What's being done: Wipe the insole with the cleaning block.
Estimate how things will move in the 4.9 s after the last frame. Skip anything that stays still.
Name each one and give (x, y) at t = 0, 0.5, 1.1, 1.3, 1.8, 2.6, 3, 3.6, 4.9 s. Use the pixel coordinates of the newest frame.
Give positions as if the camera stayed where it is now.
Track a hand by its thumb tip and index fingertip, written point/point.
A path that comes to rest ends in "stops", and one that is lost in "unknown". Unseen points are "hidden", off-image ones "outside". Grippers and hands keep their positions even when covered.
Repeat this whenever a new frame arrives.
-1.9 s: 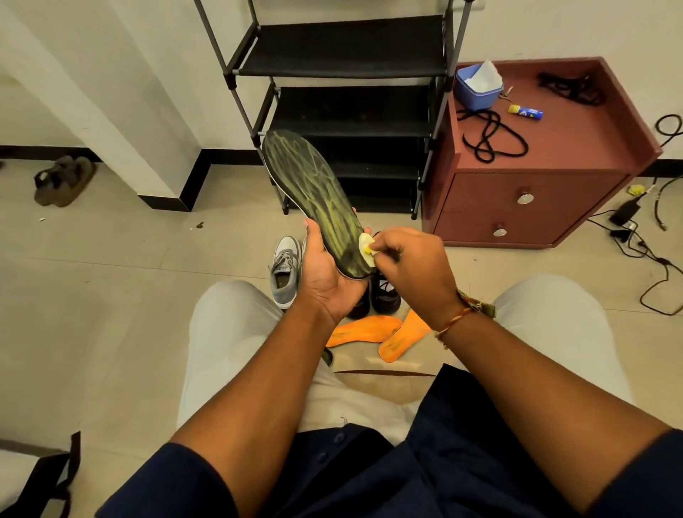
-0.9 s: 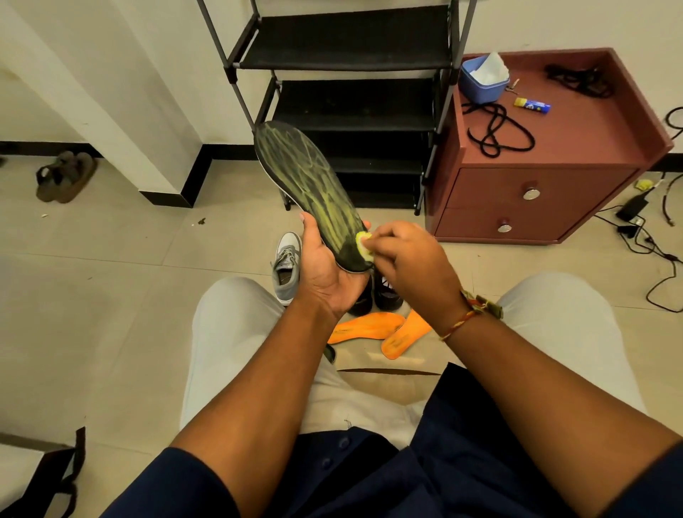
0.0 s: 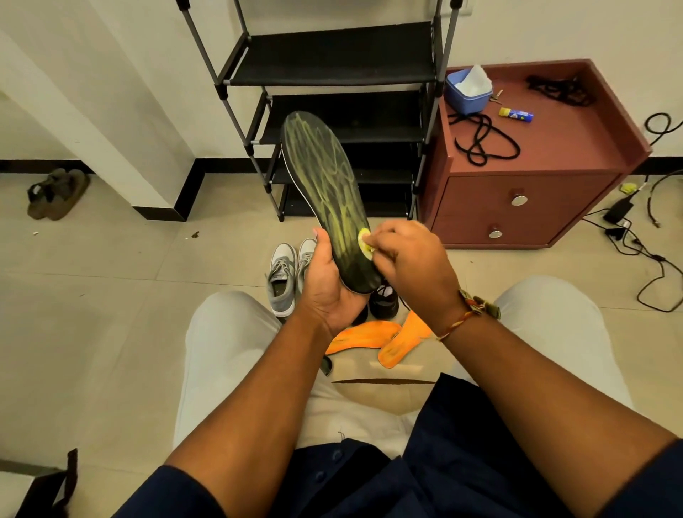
black insole: (329, 199) (294, 196) (291, 194) (311, 193) (346, 197) (324, 193) (356, 194) (377, 212) (372, 203)
small yellow cleaning block: (365, 242) (342, 271) (344, 265) (355, 257) (360, 247) (344, 263) (370, 242) (387, 230) (364, 241)
left hand: (321, 232)/(376, 231) (287, 219)/(343, 220) (286, 218)/(343, 221) (303, 226)/(363, 227) (331, 233)/(382, 234) (312, 226)/(366, 232) (327, 233)/(377, 235) (349, 240)/(396, 248) (345, 238)/(394, 243)
right hand: (377, 250)/(370, 242) (349, 284)/(342, 278) (357, 269)/(349, 261) (367, 261)/(361, 252) (372, 256)/(364, 248) (356, 273)/(351, 271) (381, 252)/(374, 247) (397, 234)/(394, 227) (375, 244)/(371, 242)

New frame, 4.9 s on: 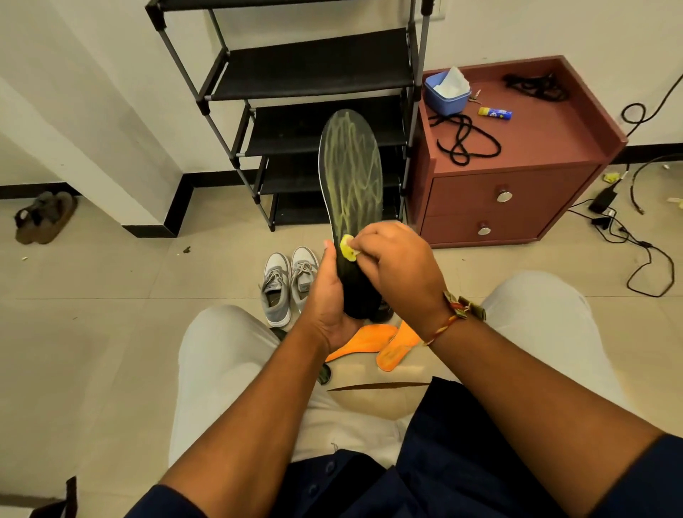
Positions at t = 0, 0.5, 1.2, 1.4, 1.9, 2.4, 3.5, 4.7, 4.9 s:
black insole: (354, 209) (344, 216) (358, 211) (378, 204) (324, 210) (303, 209) (383, 251) (324, 244) (353, 253)
small yellow cleaning block: (348, 248) (348, 247) (365, 231) (359, 235) (346, 247) (332, 278) (383, 217) (328, 283) (342, 255)
left hand: (330, 246)/(379, 247) (331, 248)/(371, 247) (331, 240)/(386, 252) (338, 242)/(392, 257) (311, 238)/(356, 238) (295, 238)/(344, 240) (357, 253)/(401, 272) (289, 238)/(349, 238) (321, 245)/(371, 249)
right hand: (359, 250)/(356, 248) (357, 255)/(345, 240) (373, 233)/(372, 233) (401, 227)/(396, 231) (360, 253)/(349, 246) (341, 279)/(336, 282) (393, 218)/(390, 215) (339, 288)/(330, 283) (349, 255)/(346, 253)

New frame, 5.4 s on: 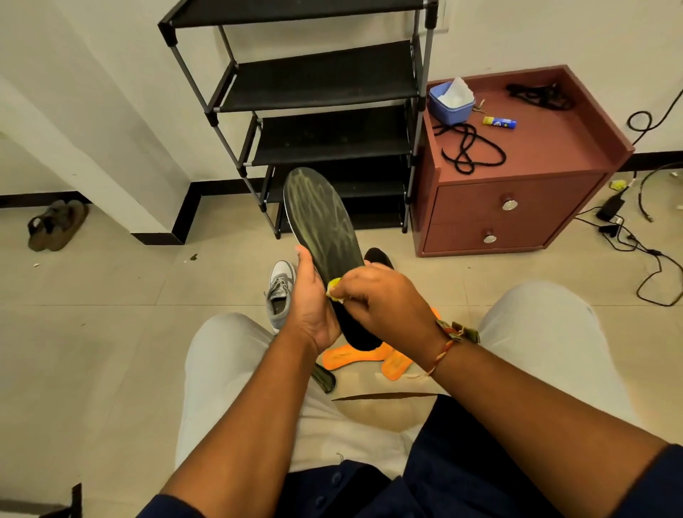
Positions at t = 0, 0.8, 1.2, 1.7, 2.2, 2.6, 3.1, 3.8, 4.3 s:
black insole: (332, 255) (335, 254) (373, 278) (344, 264) (385, 280) (338, 256) (339, 255) (366, 267) (353, 258)
small yellow cleaning block: (334, 289) (344, 282) (374, 241) (331, 278) (376, 226) (332, 277) (332, 282) (356, 205) (331, 247)
left hand: (305, 245)/(356, 248) (306, 245)/(357, 252) (339, 253)/(404, 279) (306, 248)/(362, 260) (358, 254)/(409, 288) (312, 246)/(359, 249) (305, 243)/(361, 249) (342, 238)/(398, 275) (325, 241)/(381, 258)
right hand: (347, 298)/(335, 295) (359, 292)/(347, 291) (382, 245)/(382, 244) (346, 294)/(332, 293) (388, 226)/(382, 219) (343, 284)/(334, 283) (339, 286)/(325, 268) (362, 200)/(356, 188) (347, 258)/(334, 252)

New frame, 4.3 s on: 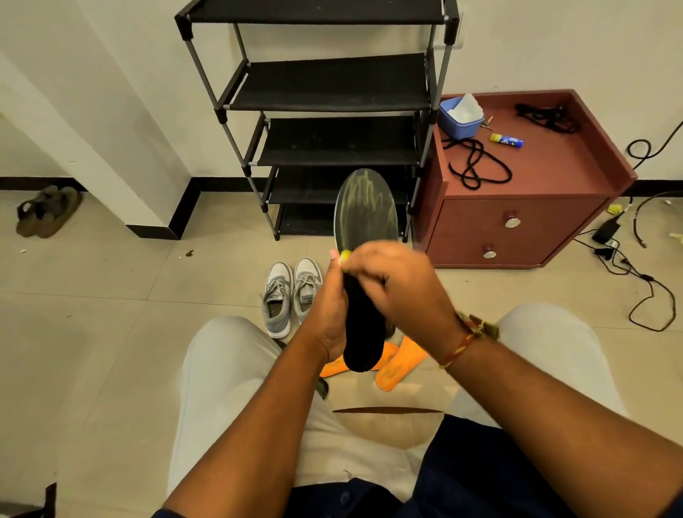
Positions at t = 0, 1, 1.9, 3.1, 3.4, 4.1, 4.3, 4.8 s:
black insole: (365, 269) (382, 279) (361, 262) (381, 283) (379, 275) (379, 296) (377, 299) (377, 306)
small yellow cleaning block: (345, 257) (365, 207) (370, 268) (390, 199) (373, 231) (393, 201) (372, 211) (371, 210)
left hand: (338, 250)/(394, 271) (356, 253)/(411, 293) (334, 241)/(398, 273) (358, 252)/(413, 296) (355, 247)/(412, 292) (375, 257)/(374, 234) (370, 258)/(369, 234) (376, 269)/(371, 234)
right hand: (360, 269)/(347, 262) (373, 209)/(369, 206) (388, 274)/(375, 274) (403, 206)/(396, 206) (386, 230)/(379, 233) (394, 200)/(390, 186) (381, 213)/(372, 203) (380, 211)/(374, 210)

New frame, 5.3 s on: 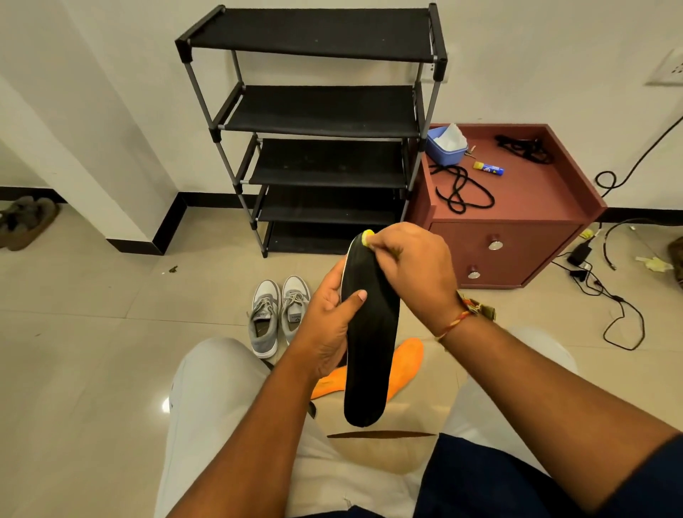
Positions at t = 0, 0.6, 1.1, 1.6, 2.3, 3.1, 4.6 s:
black insole: (371, 325) (369, 326) (367, 324) (370, 324) (369, 323) (361, 316) (343, 305)
small yellow cleaning block: (368, 238) (361, 237) (362, 238) (372, 228) (361, 243) (324, 286) (340, 328)
left hand: (368, 292)/(364, 256) (367, 290)/(365, 255) (363, 288)/(359, 252) (366, 290)/(363, 254) (354, 277)/(355, 250) (305, 270)/(338, 255) (300, 265)/(312, 252)
right hand: (373, 243)/(369, 244) (367, 241)/(363, 240) (367, 245)/(360, 243) (375, 229)/(372, 233) (366, 248)/(362, 246) (336, 291)/(326, 293) (353, 342)/(343, 335)

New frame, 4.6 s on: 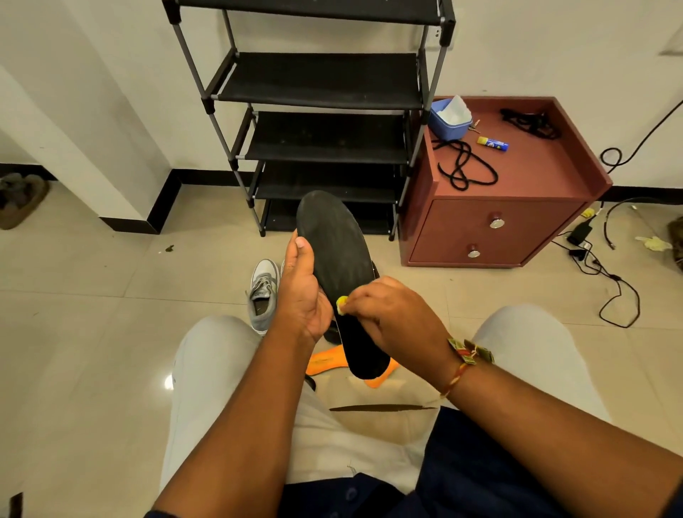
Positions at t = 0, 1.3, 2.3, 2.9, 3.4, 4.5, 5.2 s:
black insole: (345, 282) (342, 249) (342, 238) (334, 236) (337, 235) (319, 229) (356, 244)
small yellow cleaning block: (341, 304) (360, 274) (363, 256) (338, 287) (330, 244) (337, 315) (358, 197)
left hand: (300, 241)/(313, 227) (297, 240)/(345, 235) (315, 246)/(363, 248) (311, 248)/(369, 251) (310, 246)/(360, 245) (298, 242)/(355, 244) (321, 244)/(375, 251)
right hand: (355, 318)/(345, 311) (361, 275)/(357, 269) (382, 262)/(374, 264) (354, 282)/(345, 290) (343, 247)/(337, 254) (352, 308)/(344, 314) (362, 200)/(360, 198)

